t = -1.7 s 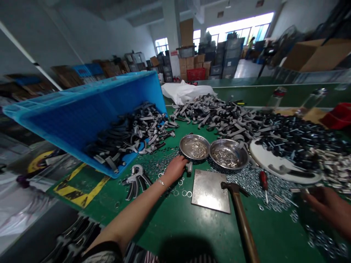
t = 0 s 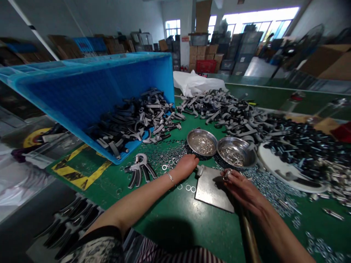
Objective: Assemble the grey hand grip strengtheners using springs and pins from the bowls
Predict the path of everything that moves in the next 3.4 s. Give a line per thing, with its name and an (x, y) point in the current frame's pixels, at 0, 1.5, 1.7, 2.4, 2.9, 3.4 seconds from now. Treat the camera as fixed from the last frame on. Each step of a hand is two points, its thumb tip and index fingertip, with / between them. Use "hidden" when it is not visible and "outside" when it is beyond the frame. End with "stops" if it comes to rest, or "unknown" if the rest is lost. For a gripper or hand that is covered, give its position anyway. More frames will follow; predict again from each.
grey and black slotted grip handle: (199, 170) (192, 191) (199, 191) (192, 221) (169, 185) (198, 187)
steel coil spring: (227, 175) (219, 196) (220, 196) (195, 202) (164, 177) (195, 178)
black-knobbed adjusting screw: hidden (213, 201) (210, 202) (190, 198) (188, 181) (203, 190)
left hand: (194, 165)/(196, 166) (196, 200)/(198, 185) (199, 198)/(201, 183) (195, 209)/(200, 210) (171, 176)/(174, 181) (201, 180)/(202, 182)
right hand: (227, 175)/(225, 172) (218, 197)/(219, 197) (220, 196)/(221, 195) (196, 191)/(195, 193) (190, 177)/(190, 177) (207, 192)/(206, 189)

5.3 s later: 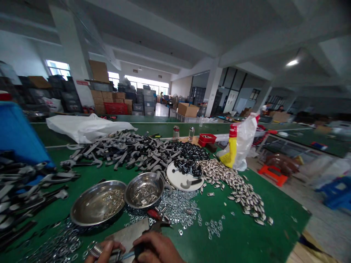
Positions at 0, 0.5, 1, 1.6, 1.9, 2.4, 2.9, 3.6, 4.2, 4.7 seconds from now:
wooden-handled claw hammer: (159, 230) (159, 230) (159, 230) (159, 230) (159, 230) (159, 230) (159, 230) (159, 230) (168, 252) (169, 251)
grey and black slotted grip handle: hidden hidden outside outside outside outside outside outside (126, 254) (126, 254)
steel coil spring: hidden hidden outside outside outside outside outside outside (135, 237) (135, 237)
black-knobbed adjusting screw: (135, 251) outside outside outside outside outside outside outside hidden hidden
right hand: (138, 260)/(134, 245) outside outside outside outside outside outside outside outside/(167, 249) (169, 261)/(172, 250)

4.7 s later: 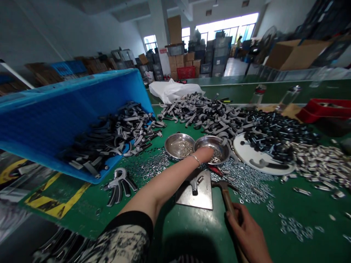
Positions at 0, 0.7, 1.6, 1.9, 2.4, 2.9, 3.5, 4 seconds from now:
wooden-handled claw hammer: (229, 207) (231, 208) (217, 189) (214, 192) (228, 188) stops
grey and black slotted grip handle: (194, 186) (194, 186) (195, 185) (194, 186) (195, 196) (213, 191) (218, 206) (205, 217)
grey and black hooked grip handle: hidden hidden hidden hidden hidden hidden (208, 117) (171, 193)
steel coil spring: (200, 179) (200, 179) hidden hidden (203, 192) (221, 188) (213, 189) (206, 190)
left hand: (213, 157)/(213, 157) (195, 173)/(192, 176) (198, 197)/(193, 167) (199, 196)/(193, 165) (195, 214)/(190, 177) (213, 159)/(221, 150) (212, 117)/(215, 115) (174, 177)/(175, 182)
right hand: (229, 213)/(231, 208) (231, 209)/(231, 216) (219, 194)/(214, 185) (216, 196)/(213, 189) (202, 197)/(197, 190) (222, 187)/(216, 183) (229, 183)/(222, 188) (203, 192)/(205, 201)

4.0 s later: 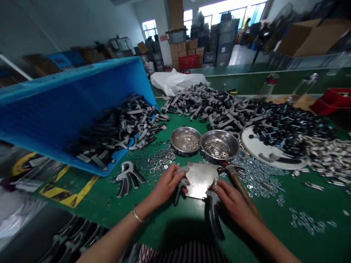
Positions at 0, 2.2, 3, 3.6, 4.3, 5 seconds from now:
wooden-handled claw hammer: (242, 191) (242, 191) (242, 191) (242, 191) (226, 182) (226, 188)
grey and black slotted grip handle: (214, 210) (192, 194) (192, 194) (190, 197) (193, 197) (194, 195)
grey and black hooked grip handle: (181, 186) (202, 187) stops
steel coil spring: (216, 184) (205, 179) (205, 179) (205, 179) hidden hidden
left hand: (185, 171)/(185, 176) (218, 148)/(219, 149) (188, 167)/(186, 171) (199, 177)/(195, 178) (203, 192)/(195, 166) (200, 190)/(193, 165)
right hand: (214, 186)/(216, 195) (224, 147)/(221, 148) (210, 175)/(212, 178) (222, 174)/(226, 172) (223, 185)/(225, 188) (224, 187)/(227, 191)

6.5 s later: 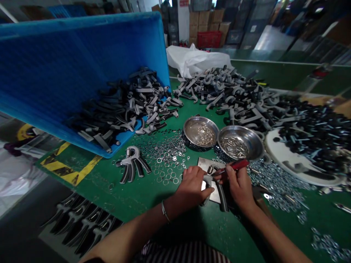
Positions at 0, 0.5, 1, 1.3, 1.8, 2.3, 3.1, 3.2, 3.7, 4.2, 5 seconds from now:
red-handled screwdriver: (230, 168) (217, 167) (233, 170) (226, 175) (249, 166) (252, 181) (222, 160) stops
left hand: (212, 189)/(207, 177) (212, 189)/(206, 178) (212, 189)/(207, 178) (212, 189)/(207, 178) (216, 191)/(211, 174) (212, 207)/(210, 210) (208, 139)/(207, 137) (206, 137)/(205, 137) (201, 133)/(203, 134) (213, 172)/(211, 173) (208, 187)/(215, 179)
right hand: (227, 166)/(228, 167) (212, 168)/(214, 168) (229, 170)/(231, 171) (220, 176)/(223, 175) (247, 166)/(243, 165) (255, 180)/(250, 178) (210, 138)/(211, 138) (206, 139)/(208, 138) (209, 136)/(209, 138) (240, 179)/(241, 182) (224, 181)/(222, 183)

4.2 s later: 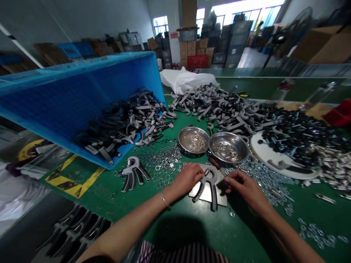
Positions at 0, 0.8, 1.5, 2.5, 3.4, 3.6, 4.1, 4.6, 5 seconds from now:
wooden-handled claw hammer: (257, 212) (257, 212) (257, 212) (256, 206) (235, 194) (231, 194) (246, 191) (244, 193) (243, 194)
grey and black slotted grip handle: (200, 189) (201, 192) (204, 195) (204, 190) (204, 190) (204, 190) (202, 193) stops
left hand: (205, 173)/(203, 174) (202, 188)/(208, 179) (202, 185)/(204, 181) (198, 146)/(198, 148) (189, 173)/(189, 173) (189, 173)/(190, 176) (208, 169)/(208, 171) (210, 168)/(210, 170) (210, 172)/(209, 173)
right hand: (226, 176)/(228, 179) (215, 180)/(214, 182) (210, 184)/(209, 185) (252, 208)/(244, 193) (239, 200)/(235, 210) (235, 199)/(232, 212) (248, 195)/(239, 204) (246, 197)/(236, 205) (240, 199)/(235, 206)

